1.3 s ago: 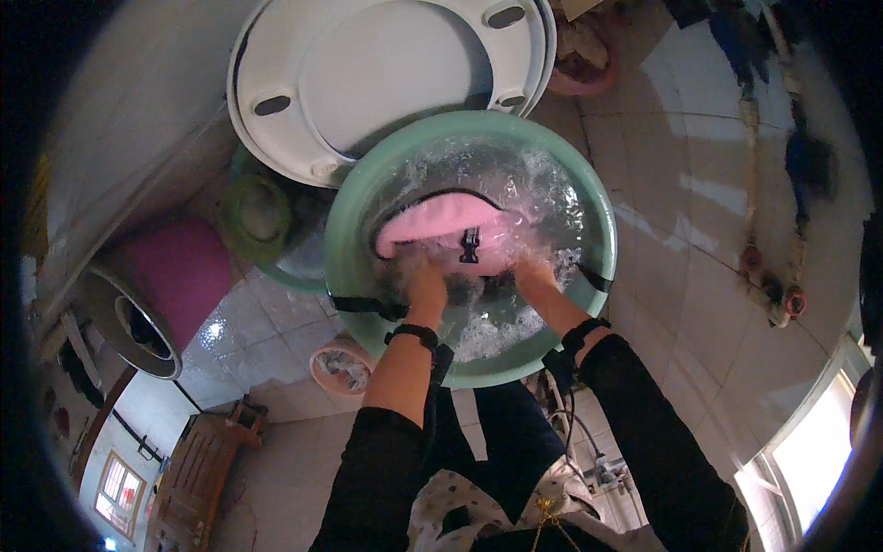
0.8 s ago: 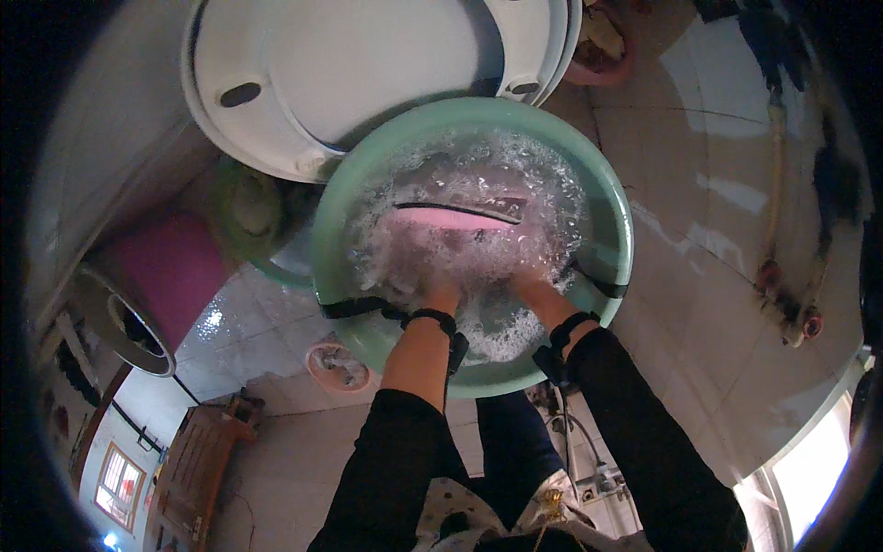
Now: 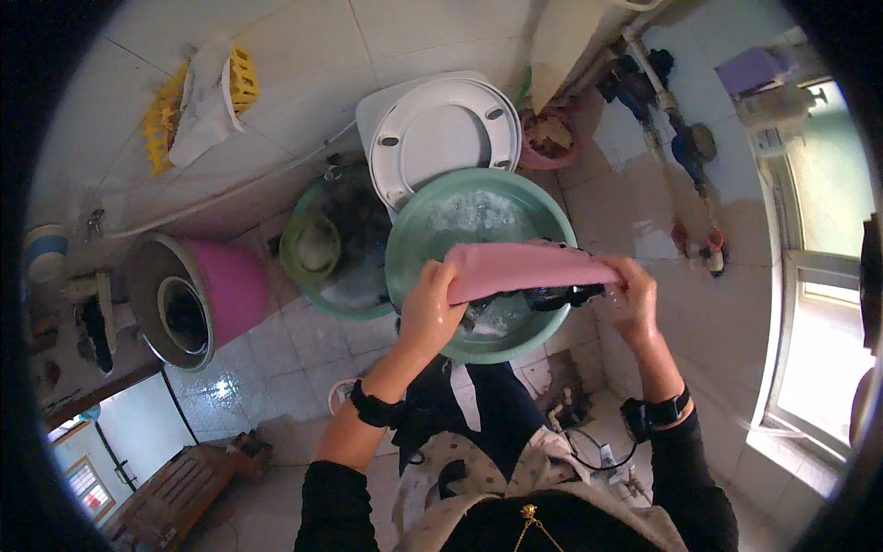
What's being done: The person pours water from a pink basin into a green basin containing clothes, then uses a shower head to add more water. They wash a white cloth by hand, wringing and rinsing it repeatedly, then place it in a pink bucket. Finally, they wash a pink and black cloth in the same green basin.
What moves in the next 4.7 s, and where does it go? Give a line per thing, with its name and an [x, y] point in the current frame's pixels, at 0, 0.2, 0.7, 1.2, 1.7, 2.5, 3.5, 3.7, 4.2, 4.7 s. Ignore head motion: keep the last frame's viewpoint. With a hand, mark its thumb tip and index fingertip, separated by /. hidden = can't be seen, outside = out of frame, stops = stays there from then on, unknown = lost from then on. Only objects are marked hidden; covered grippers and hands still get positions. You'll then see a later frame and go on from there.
pink and black cloth: [531, 273] [564, 277] [591, 264] [494, 266] [504, 274] [479, 286] [501, 268] [494, 266] [493, 278] [485, 285]
left hand: [465, 298]/[454, 275] [479, 288]/[464, 264] [559, 243]/[516, 245] [512, 277]/[506, 253] [460, 291]/[464, 269] [459, 284]/[453, 271] [500, 290]/[491, 290] [476, 298]/[459, 272] [460, 301]/[454, 282] [458, 304]/[454, 290]
right hand: [607, 280]/[601, 259] [663, 280]/[654, 255] [622, 297]/[666, 208] [527, 265]/[547, 227] [505, 298]/[508, 272] [496, 287]/[501, 267] [549, 275]/[550, 250] [542, 271]/[543, 234] [497, 275]/[490, 256] [499, 288]/[496, 277]

